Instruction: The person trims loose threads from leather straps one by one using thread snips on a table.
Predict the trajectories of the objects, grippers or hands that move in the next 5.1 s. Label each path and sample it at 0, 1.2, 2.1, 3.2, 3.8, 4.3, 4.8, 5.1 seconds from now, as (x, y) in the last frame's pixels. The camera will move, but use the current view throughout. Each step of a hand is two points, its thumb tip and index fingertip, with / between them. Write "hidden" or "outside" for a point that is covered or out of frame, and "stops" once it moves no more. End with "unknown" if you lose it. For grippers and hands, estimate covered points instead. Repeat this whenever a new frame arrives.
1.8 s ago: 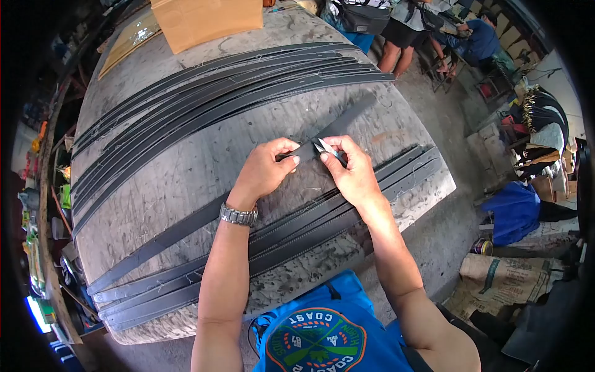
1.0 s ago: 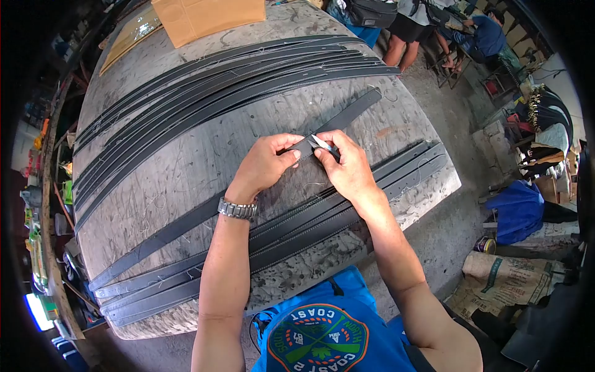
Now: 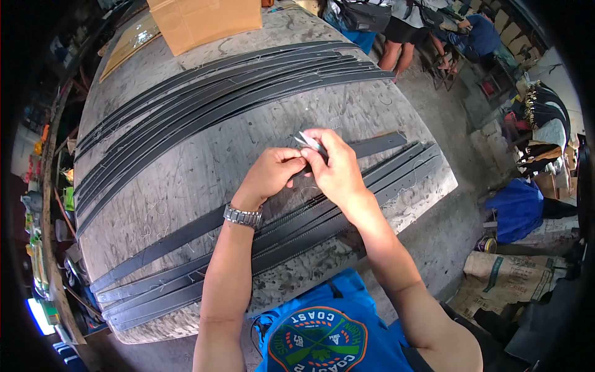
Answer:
thread snips: (312, 143) (322, 152) (314, 140) (320, 151) (323, 155) (316, 153) stops
left hand: (303, 162)/(310, 164) (298, 154)/(302, 146) (302, 159)/(306, 153) (299, 156)/(304, 151) (301, 156)/(310, 156) (302, 157)/(310, 157) stops
right hand: (306, 152)/(307, 137) (317, 158)/(318, 144) (308, 149)/(313, 137) (314, 156)/(315, 145) (313, 161)/(315, 147) (318, 158)/(322, 151) (310, 158)/(319, 153) (310, 151)/(317, 150)

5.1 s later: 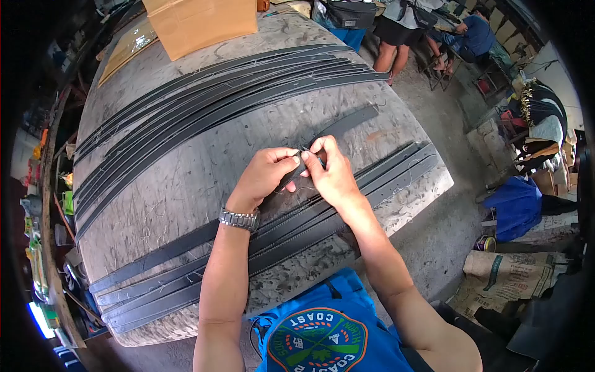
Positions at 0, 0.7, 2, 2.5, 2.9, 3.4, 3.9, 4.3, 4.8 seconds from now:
left hand: (298, 159)/(308, 160) (291, 162)/(301, 151) (296, 161)/(306, 155) (298, 162)/(304, 162) (296, 159)/(303, 148) stops
right hand: (304, 152)/(312, 152) (319, 159)/(323, 145) (311, 157)/(318, 147) (308, 160)/(314, 154) (315, 158)/(323, 146) stops

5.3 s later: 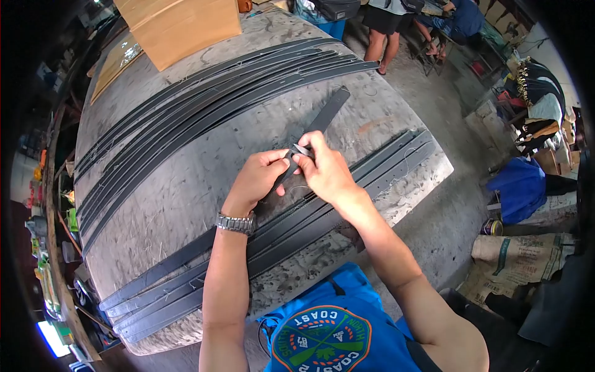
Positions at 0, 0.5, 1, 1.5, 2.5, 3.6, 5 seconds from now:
long black leather strap: (209, 239) (199, 241) (201, 236) (201, 237) (202, 240) (236, 227) (242, 232)
thread snips: (304, 151) (321, 137) (311, 158) (308, 159) (306, 161) (327, 146) (337, 138)
left hand: (288, 161)/(292, 153) (299, 173)/(287, 154) (276, 153)/(284, 147) (276, 151)/(285, 146) (277, 154)/(285, 145) (291, 172)/(292, 164) (286, 142)/(300, 148)
right hand: (298, 156)/(304, 146) (315, 141)/(320, 135) (307, 165)/(309, 152) (303, 166)/(306, 153) (299, 166)/(304, 151) (326, 154)/(325, 137) (328, 145)/(331, 129)

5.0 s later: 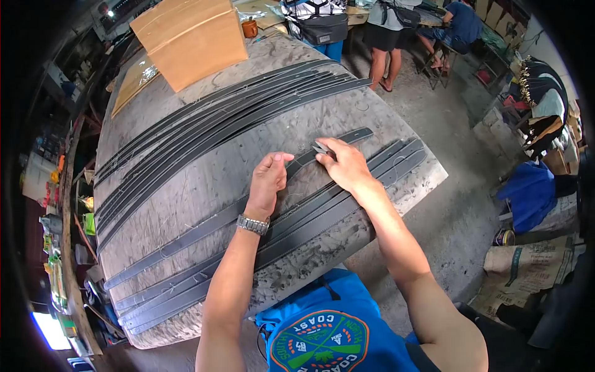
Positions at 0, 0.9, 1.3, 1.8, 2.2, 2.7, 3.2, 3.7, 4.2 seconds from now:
long black leather strap: (227, 215) (220, 215) (210, 220) (210, 220) (210, 220) (210, 220) (210, 220) (229, 209) (244, 199)
thread snips: (325, 150) (308, 168) (310, 168) (281, 187) (285, 187) (284, 185) (315, 157) (321, 147) (323, 146)
left hand: (278, 154)/(291, 159) (287, 161)/(299, 171) (273, 157)/(288, 164) (248, 160)/(263, 163) (256, 161)/(269, 167) (258, 149)/(272, 156) (266, 180)/(263, 171) (263, 169)/(261, 169) (277, 165)/(273, 168)
right hand: (317, 157)/(320, 142) (306, 174)/(318, 169) (307, 172)/(316, 167) (279, 195)/(284, 182) (280, 194)/(286, 185) (277, 189)/(283, 177) (310, 161)/(319, 152) (317, 153)/(325, 144) (318, 152)/(325, 143)

